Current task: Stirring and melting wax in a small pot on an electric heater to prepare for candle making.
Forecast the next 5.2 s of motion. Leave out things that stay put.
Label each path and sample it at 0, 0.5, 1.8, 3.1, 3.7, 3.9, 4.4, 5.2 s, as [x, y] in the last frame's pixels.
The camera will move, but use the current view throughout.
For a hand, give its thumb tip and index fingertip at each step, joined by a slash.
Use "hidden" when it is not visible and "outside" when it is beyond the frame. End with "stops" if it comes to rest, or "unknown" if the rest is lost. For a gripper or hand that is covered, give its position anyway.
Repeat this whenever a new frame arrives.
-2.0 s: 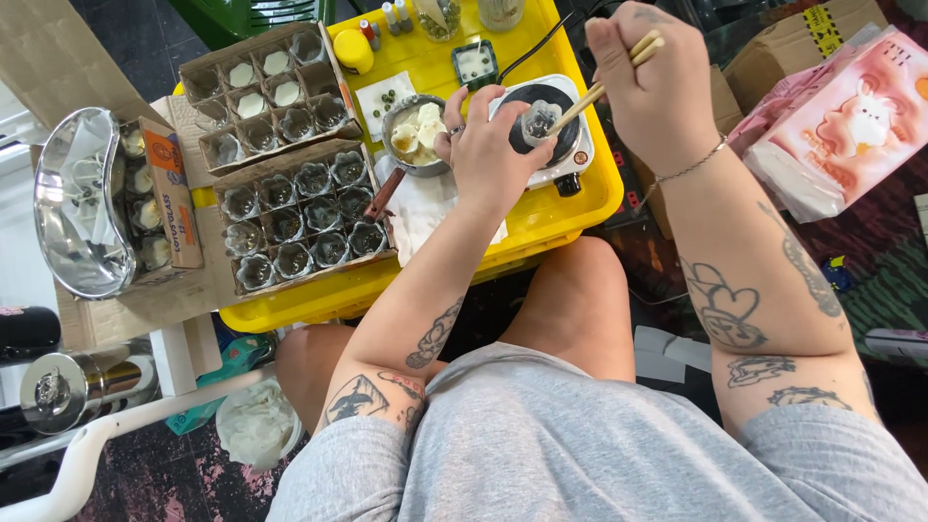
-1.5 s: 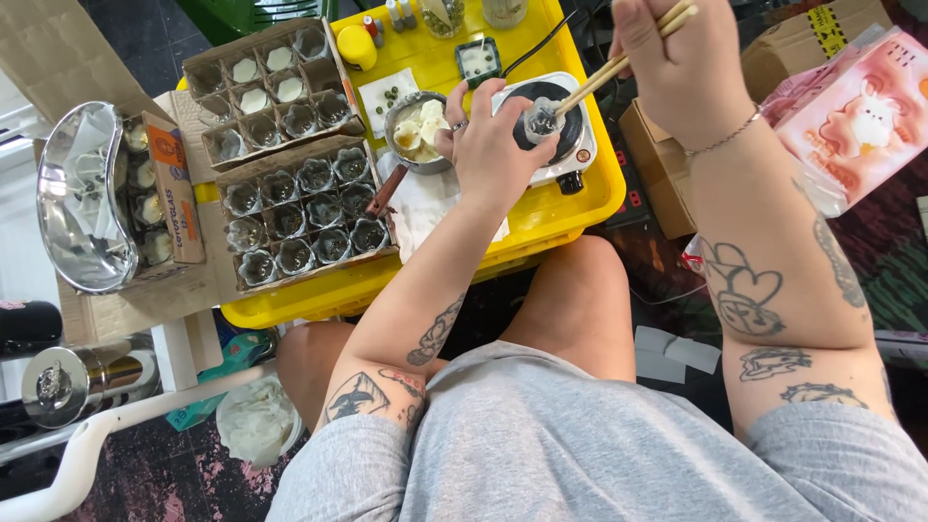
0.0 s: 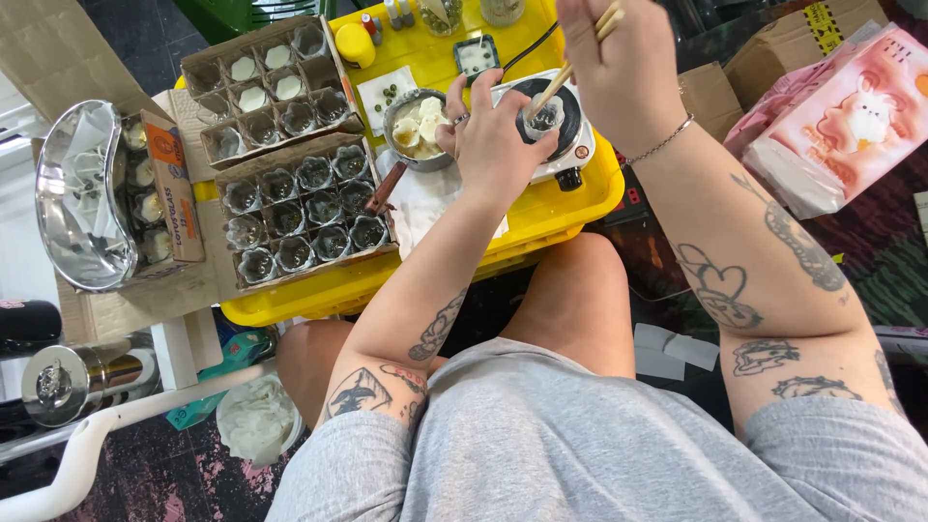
pair of wooden chopsticks: [570, 67] [590, 79] [578, 212] [561, 209] [565, 211] [567, 213] [569, 216] [573, 201]
small lotus-shaped glass cup: [544, 115] [539, 119] [466, 226] hidden hidden hidden hidden [415, 104]
left hand: [552, 142]/[529, 117] [550, 144]/[524, 117] [474, 242]/[459, 207] [384, 80]/[387, 84] [431, 97]/[427, 89] [433, 108]/[427, 97] [429, 98]/[422, 89] [416, 123]/[397, 94]
right hand: [569, 2]/[570, 40] [594, 20]/[599, 68] [616, 183]/[606, 206] [599, 212]/[586, 220] [599, 213]/[589, 222] [604, 218]/[591, 223] [608, 222]/[594, 227] [631, 207]/[603, 212]

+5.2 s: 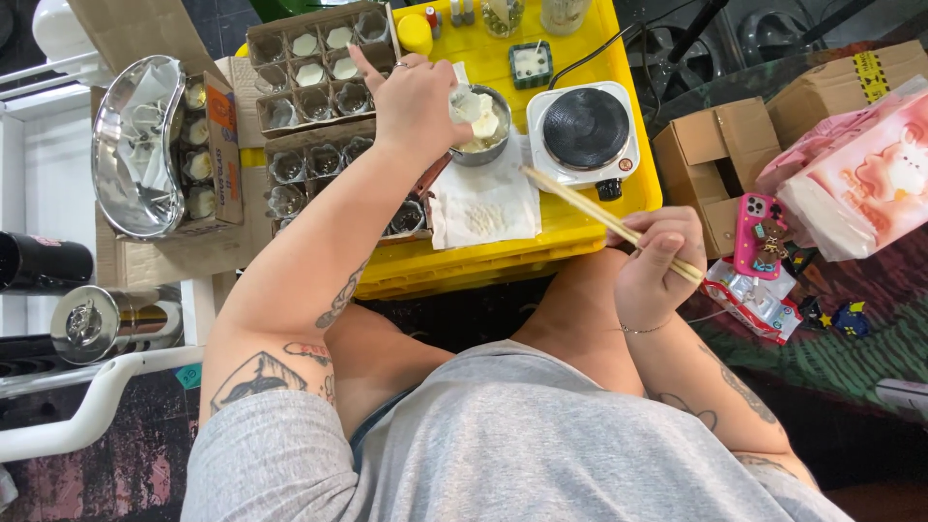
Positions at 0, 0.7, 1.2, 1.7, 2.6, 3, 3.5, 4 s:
pair of wooden chopsticks: [613, 225] [506, 180] [500, 195] [513, 202] [604, 226] [654, 226] [765, 185] [794, 173]
small lotus-shaped glass cup: [464, 106] [424, 94] [345, 55] [357, 59] [377, 51] stops
small steel wax pot with wooden handle: [477, 123] [477, 123] [477, 123] [477, 123] [477, 123] [465, 124] [540, 91] [605, 104]
left hand: [461, 124]/[447, 93] [442, 116]/[411, 73] [364, 74]/[333, 53] [376, 81]/[349, 60] [459, 180]/[441, 168] [471, 188]/[476, 184] [524, 170]/[537, 166] [603, 178]/[608, 176]
right hand: [673, 240]/[642, 240] [540, 185]/[539, 189] [552, 218]/[549, 219] [585, 252]/[574, 245] [689, 285]/[660, 258] [729, 283]/[694, 259] [855, 256]/[816, 219] [859, 232]/[815, 208]

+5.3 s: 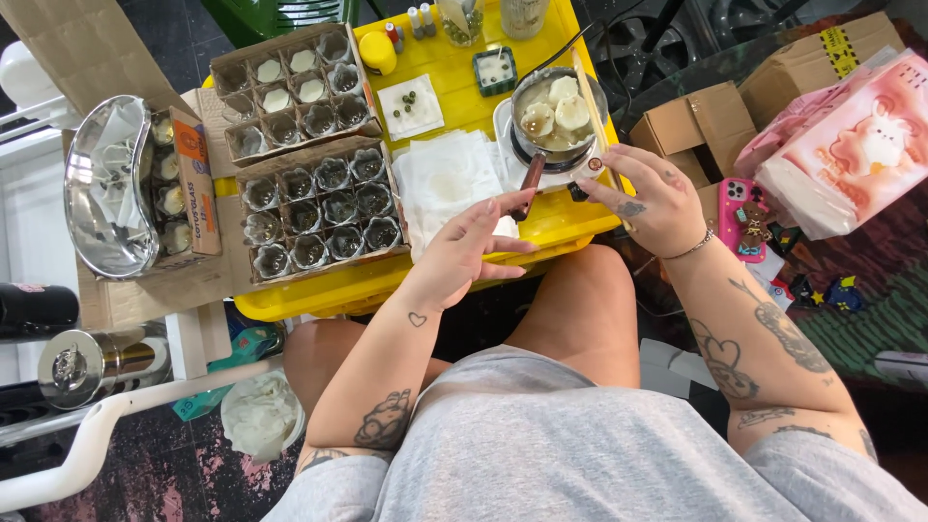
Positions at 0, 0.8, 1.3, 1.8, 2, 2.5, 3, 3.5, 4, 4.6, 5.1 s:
pair of wooden chopsticks: [602, 141] [600, 140] [617, 127] stops
left hand: [497, 202]/[530, 200] [455, 226]/[476, 200] [485, 286]/[502, 301] [544, 300]/[559, 304] [540, 300]/[556, 304] [547, 297]/[563, 298] [553, 301]/[568, 302] [552, 300]/[565, 300] [558, 303]/[570, 306] [565, 307]/[576, 309] [637, 277]/[645, 283]
right hand: [608, 195]/[582, 182] [591, 186]/[593, 165] [718, 218]/[735, 199] [759, 212]/[769, 197] [774, 193]/[786, 176] [798, 208]/[793, 203] [830, 196]/[826, 195] [778, 211]/[799, 186] [804, 177]/[804, 175] [793, 182]/[797, 179] [784, 201]/[781, 195]

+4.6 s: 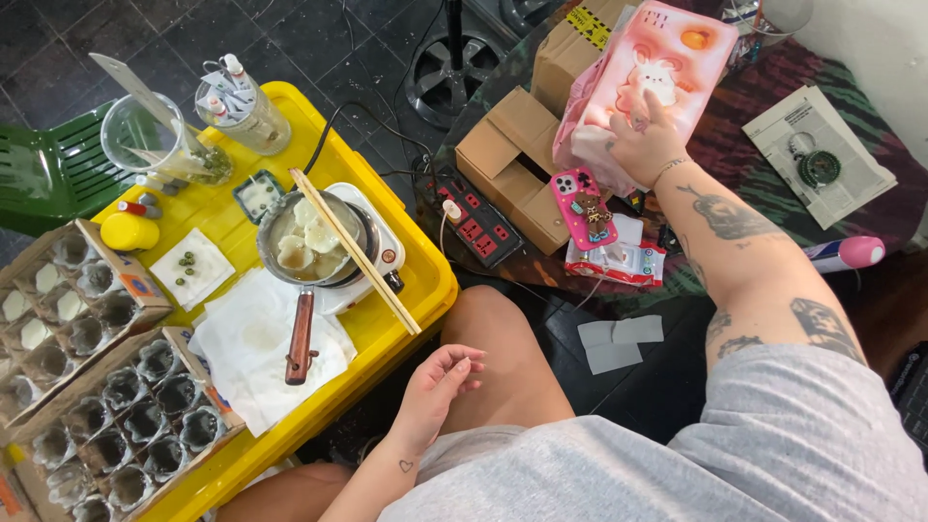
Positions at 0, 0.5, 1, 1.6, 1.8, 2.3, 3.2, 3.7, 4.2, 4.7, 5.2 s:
white tissue sheet: hidden hidden [591, 149] [614, 149] [605, 154] [611, 144] [653, 128] [619, 179] [616, 266] [476, 374] [389, 515]
left hand: [466, 364]/[478, 359] [517, 304]/[528, 304] [552, 266]/[560, 266] [569, 198]/[577, 200] [583, 193]/[586, 193] [565, 220]/[573, 221] [569, 217]/[574, 218] [560, 186]/[606, 191] [555, 231]/[595, 242] [400, 345]/[505, 345] outside
right hand: [615, 148]/[617, 143] [616, 167]/[611, 163] [618, 153]/[615, 151] [639, 151]/[654, 149] [632, 160]/[625, 156] [622, 150]/[628, 143] [663, 127]/[680, 106] [621, 220]/[622, 199] [615, 263]/[625, 224] [471, 401]/[450, 371] [386, 507]/[385, 510]

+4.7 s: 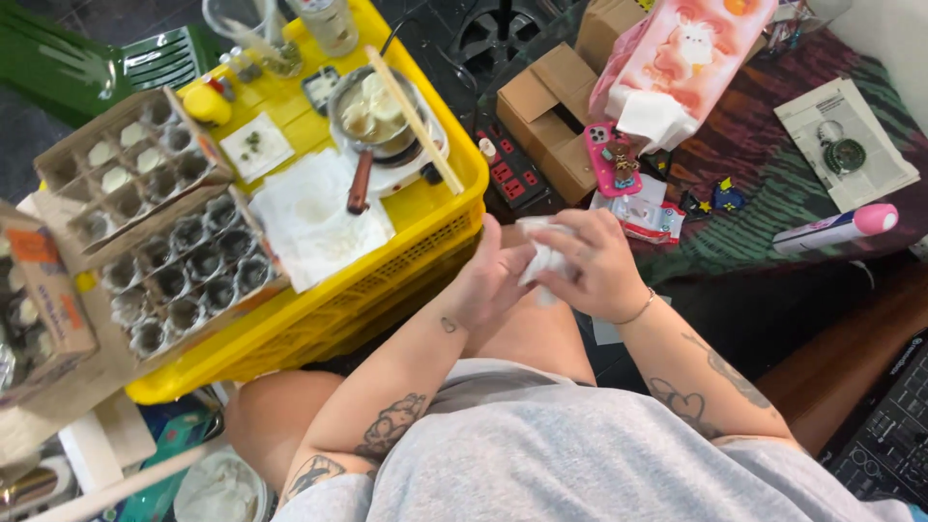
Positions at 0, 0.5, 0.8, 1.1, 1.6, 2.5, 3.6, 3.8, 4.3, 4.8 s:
white tissue sheet: [545, 258] [441, 352] [408, 328] [389, 386] [442, 268] [433, 268] [398, 377] [410, 355] [394, 356] [388, 337]
left hand: [486, 219]/[571, 249] [336, 372]/[454, 370] [254, 403]/[350, 313] [226, 418]/[349, 326] [227, 408]/[322, 317] [307, 396]/[387, 323] [405, 367]/[401, 362] [391, 369]/[390, 365] [374, 357]/[401, 325] [382, 372]/[402, 332]
right hand: [540, 272]/[536, 233] [443, 342]/[440, 345] [409, 322]/[384, 308] [395, 406]/[411, 379] [465, 230]/[441, 251] [448, 252]/[422, 235] [388, 383]/[370, 326] [411, 357]/[386, 336] [406, 369]/[397, 384] [377, 395]/[341, 374]

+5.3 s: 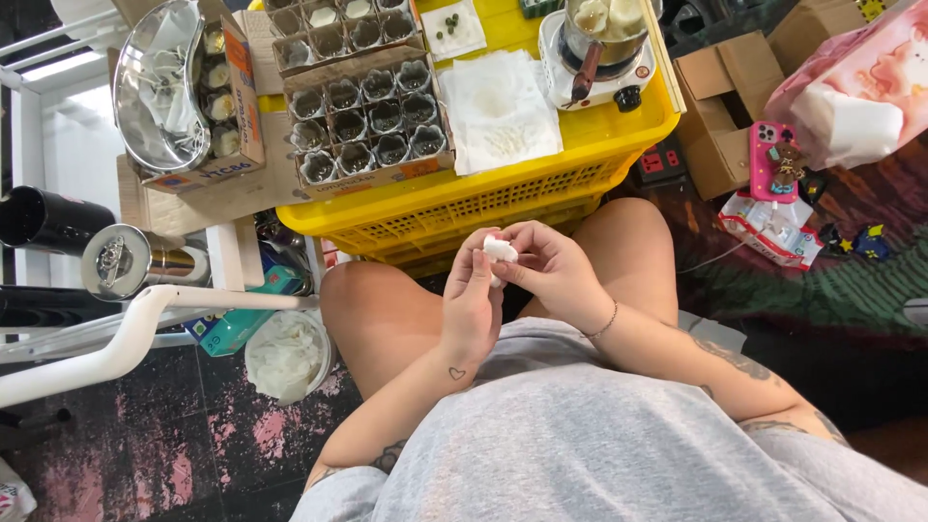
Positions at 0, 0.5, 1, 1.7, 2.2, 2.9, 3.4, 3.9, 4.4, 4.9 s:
white tissue sheet: [499, 251] [526, 279] [512, 275] [525, 266] [505, 174] [509, 98] [514, 97] [525, 95] [513, 92] [513, 92]
left hand: [479, 254]/[492, 238] [501, 273]/[496, 254] [496, 265]/[492, 264] [469, 294]/[488, 288] [458, 164]/[475, 166] [480, 125]/[481, 92] [479, 140]/[478, 70] [485, 104]/[476, 55] [516, 101]/[482, 93] [510, 81]/[492, 61]
right hand: [503, 266]/[508, 255] [550, 260]/[562, 247] [522, 265]/[511, 263] [536, 207]/[533, 211] [548, 173]/[534, 155] [529, 166]/[502, 133] [517, 150]/[502, 132] [503, 136]/[502, 100] [503, 150]/[514, 94] [490, 131]/[486, 83]

